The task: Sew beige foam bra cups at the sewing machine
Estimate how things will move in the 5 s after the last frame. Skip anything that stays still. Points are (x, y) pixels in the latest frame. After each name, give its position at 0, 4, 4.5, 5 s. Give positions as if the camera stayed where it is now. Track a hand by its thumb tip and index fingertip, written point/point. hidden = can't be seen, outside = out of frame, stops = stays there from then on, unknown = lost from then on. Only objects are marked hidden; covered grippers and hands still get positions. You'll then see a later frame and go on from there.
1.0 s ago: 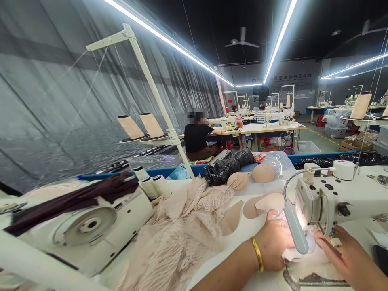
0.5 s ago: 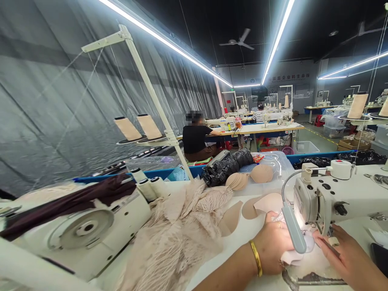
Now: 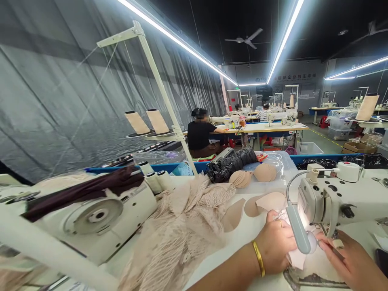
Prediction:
beige lace bra piece: (301, 251) (187, 232) hidden hidden
beige lace bra piece: hidden hidden (170, 230) outside
left hand: (290, 254)/(291, 251) (188, 252)/(190, 239) (178, 186)/(182, 185) outside/(265, 288)

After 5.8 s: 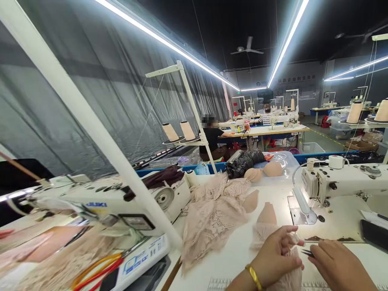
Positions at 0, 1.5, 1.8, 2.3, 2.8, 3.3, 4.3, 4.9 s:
beige foam bra cup: (251, 202) (251, 202) (251, 202) (251, 202) (253, 202) (275, 218) (284, 229) (302, 227)
beige lace bra piece: (280, 259) (294, 266) (296, 263) (292, 249) (292, 251) (292, 250) (276, 221) (277, 227)
left hand: (307, 270)/(299, 231) (293, 248)/(291, 245) (300, 249)/(288, 245) (282, 222)/(279, 210) (266, 212)/(265, 201) (265, 211)/(269, 212) (282, 253)/(279, 240) (294, 233)/(293, 238)
right hand: (312, 257)/(311, 259) (302, 251)/(298, 257) (304, 237)/(305, 248) (301, 232)/(301, 225) (304, 226)/(301, 230) (306, 222)/(301, 227) (300, 235)/(303, 244) (314, 234)/(308, 240)

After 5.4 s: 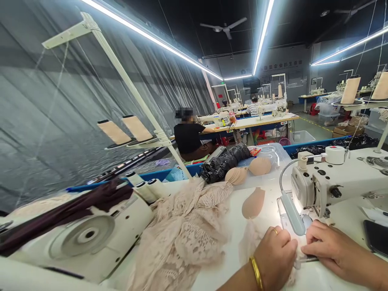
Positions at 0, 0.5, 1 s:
beige lace bra piece: (267, 245) (286, 241) (296, 240)
right hand: (315, 248)/(303, 256) (311, 239)/(304, 245) (312, 235)/(304, 237)

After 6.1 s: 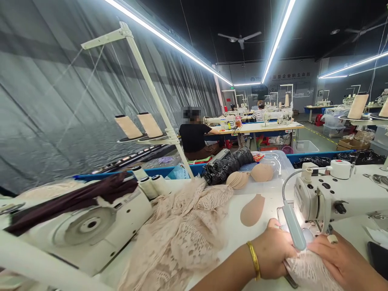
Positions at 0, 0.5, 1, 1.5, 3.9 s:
beige foam bra cup: (304, 247) (306, 250) (306, 244) (303, 238) (299, 235)
beige lace bra piece: (308, 267) (304, 270) (310, 261) (310, 248) (308, 253)
right hand: (321, 255)/(307, 255) (313, 278)/outside (326, 259)/(313, 258) (325, 243)/(313, 237) (322, 243)/(312, 235)

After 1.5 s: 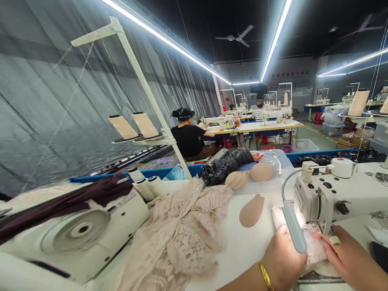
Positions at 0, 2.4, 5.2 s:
left hand: (301, 244)/(309, 246) (294, 253)/(297, 255) outside

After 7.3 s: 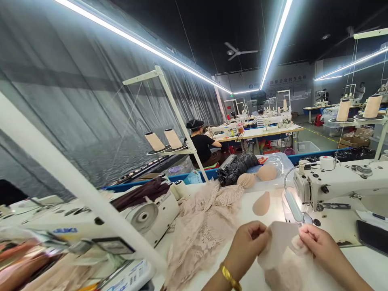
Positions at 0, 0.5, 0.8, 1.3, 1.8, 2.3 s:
beige foam bra cup: (279, 242) (288, 250) (284, 254) (293, 234) (299, 230) (300, 231)
beige lace bra piece: (290, 271) (291, 284) (288, 273) (274, 225) (274, 227) (273, 229)
left hand: (270, 229)/(267, 238) (299, 275)/(293, 229) (279, 252)/(277, 241) (291, 257)/(287, 253) (296, 238)/(291, 243) (302, 242)/(295, 241)
right hand: (299, 231)/(300, 243) (300, 259)/(292, 244) (303, 248)/(295, 237) (299, 241)/(299, 251) (313, 238)/(305, 244) (314, 238)/(307, 245)

